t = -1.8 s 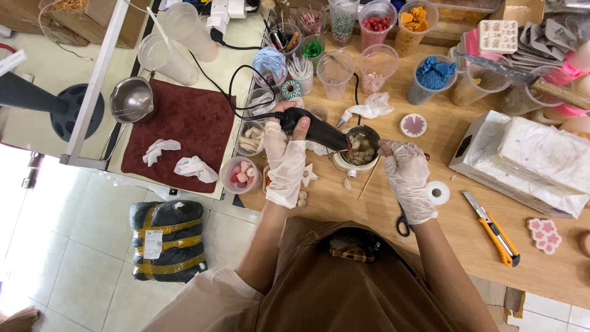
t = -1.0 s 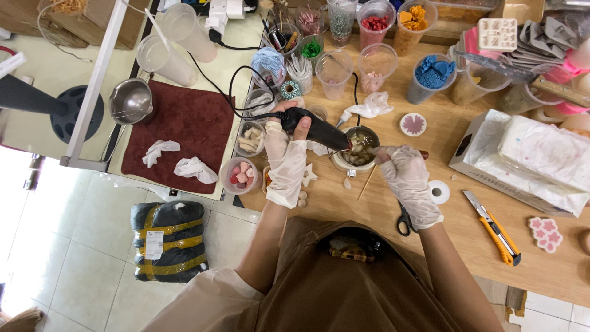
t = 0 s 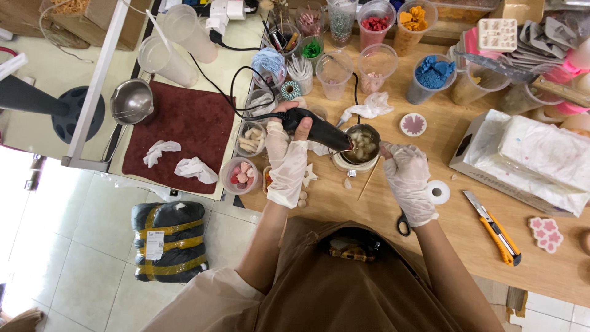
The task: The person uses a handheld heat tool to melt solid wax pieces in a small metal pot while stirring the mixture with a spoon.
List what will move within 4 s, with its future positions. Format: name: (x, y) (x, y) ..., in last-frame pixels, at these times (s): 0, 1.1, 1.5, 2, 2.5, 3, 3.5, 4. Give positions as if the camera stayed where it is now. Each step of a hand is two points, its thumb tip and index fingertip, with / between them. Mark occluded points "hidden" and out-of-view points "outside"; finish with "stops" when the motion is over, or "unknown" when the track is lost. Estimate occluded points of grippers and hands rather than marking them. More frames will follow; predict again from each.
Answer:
right hand: (388, 157)/(384, 147) (374, 162)/(372, 157) (379, 152)/(375, 148) (380, 153)/(373, 145) (378, 148)/(380, 146) (379, 153)/(370, 145) (374, 161)/(372, 156) (381, 159)/(380, 154)

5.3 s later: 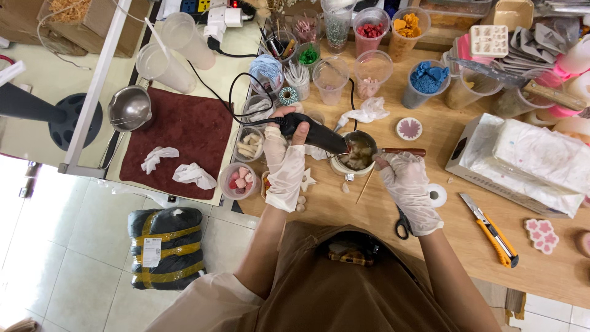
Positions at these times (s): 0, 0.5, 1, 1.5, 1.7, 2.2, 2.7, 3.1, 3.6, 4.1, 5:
left hand: (307, 123)/(295, 110) (306, 124)/(294, 111) (307, 125)/(295, 111) (306, 125)/(293, 112) (306, 125)/(294, 111) (305, 125)/(294, 112) (308, 124)/(296, 110) (308, 125)/(297, 111) (306, 126)/(296, 112) (304, 130)/(277, 109) (301, 132)/(288, 121)
right hand: (377, 160)/(379, 159) (374, 162)/(373, 156) (378, 159)/(379, 157) (372, 161)/(373, 157) (368, 161)/(367, 155) (376, 154)/(377, 150) (375, 158)/(371, 151) (375, 158)/(374, 152) (385, 155)/(381, 148) (370, 165)/(372, 157) (381, 150)/(378, 143)

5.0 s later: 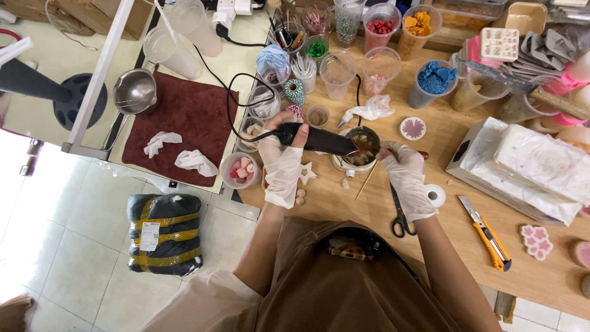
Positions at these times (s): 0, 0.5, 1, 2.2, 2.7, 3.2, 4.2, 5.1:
black heat gun: (317, 139) (309, 141) (309, 137) (312, 139) (314, 141) (308, 141) (304, 143) (303, 144)
thin metal spoon: (374, 153) (368, 158) (370, 158) (394, 142) (394, 142) (386, 146) (381, 152) (373, 155)
left hand: (306, 128)/(294, 117) (300, 128)/(291, 124) (288, 116)/(282, 118) (275, 112)/(277, 117) (328, 149)/(319, 131) (315, 142)/(304, 136) stops
right hand: (385, 150)/(381, 143) (377, 163)/(373, 155) (387, 171)/(376, 160) (328, 161)/(335, 127) (335, 164)/(339, 136) (395, 144)/(401, 142) (394, 154)/(389, 146) (390, 159)/(382, 152)

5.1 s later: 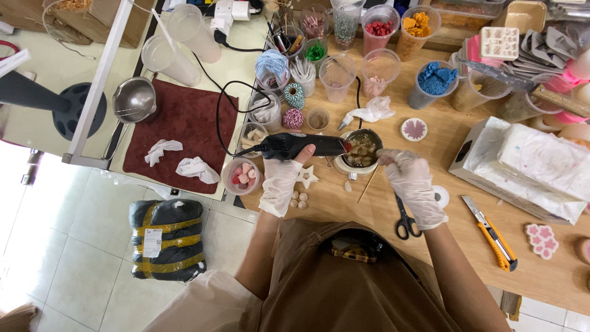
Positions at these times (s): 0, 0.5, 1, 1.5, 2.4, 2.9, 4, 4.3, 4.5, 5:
thin metal spoon: (372, 155) (378, 160) (374, 158) (377, 159) (378, 155) (376, 155) (374, 157) (373, 156) (365, 158) (361, 161)
right hand: (390, 159)/(382, 152) (393, 163)/(385, 151) (388, 165)/(381, 156) (393, 163)/(387, 157) (392, 162)/(385, 150) (392, 163)/(384, 151) (386, 162)/(381, 153) (386, 163)/(383, 155) (376, 163)/(372, 155) (380, 174)/(368, 161)

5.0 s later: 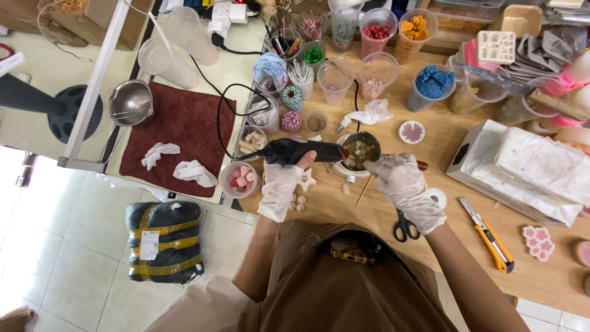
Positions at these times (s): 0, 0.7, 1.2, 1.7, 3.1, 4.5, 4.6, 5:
thin metal spoon: (361, 162) (364, 162) (369, 164) (379, 159) (380, 161) (381, 160) (380, 161) (375, 165)
right hand: (380, 175)/(368, 162) (384, 176)/(371, 164) (387, 177)/(376, 167) (393, 157)/(390, 151) (393, 162)/(390, 158) (392, 162)/(389, 155) (392, 164)/(388, 152) (389, 164)/(385, 161)

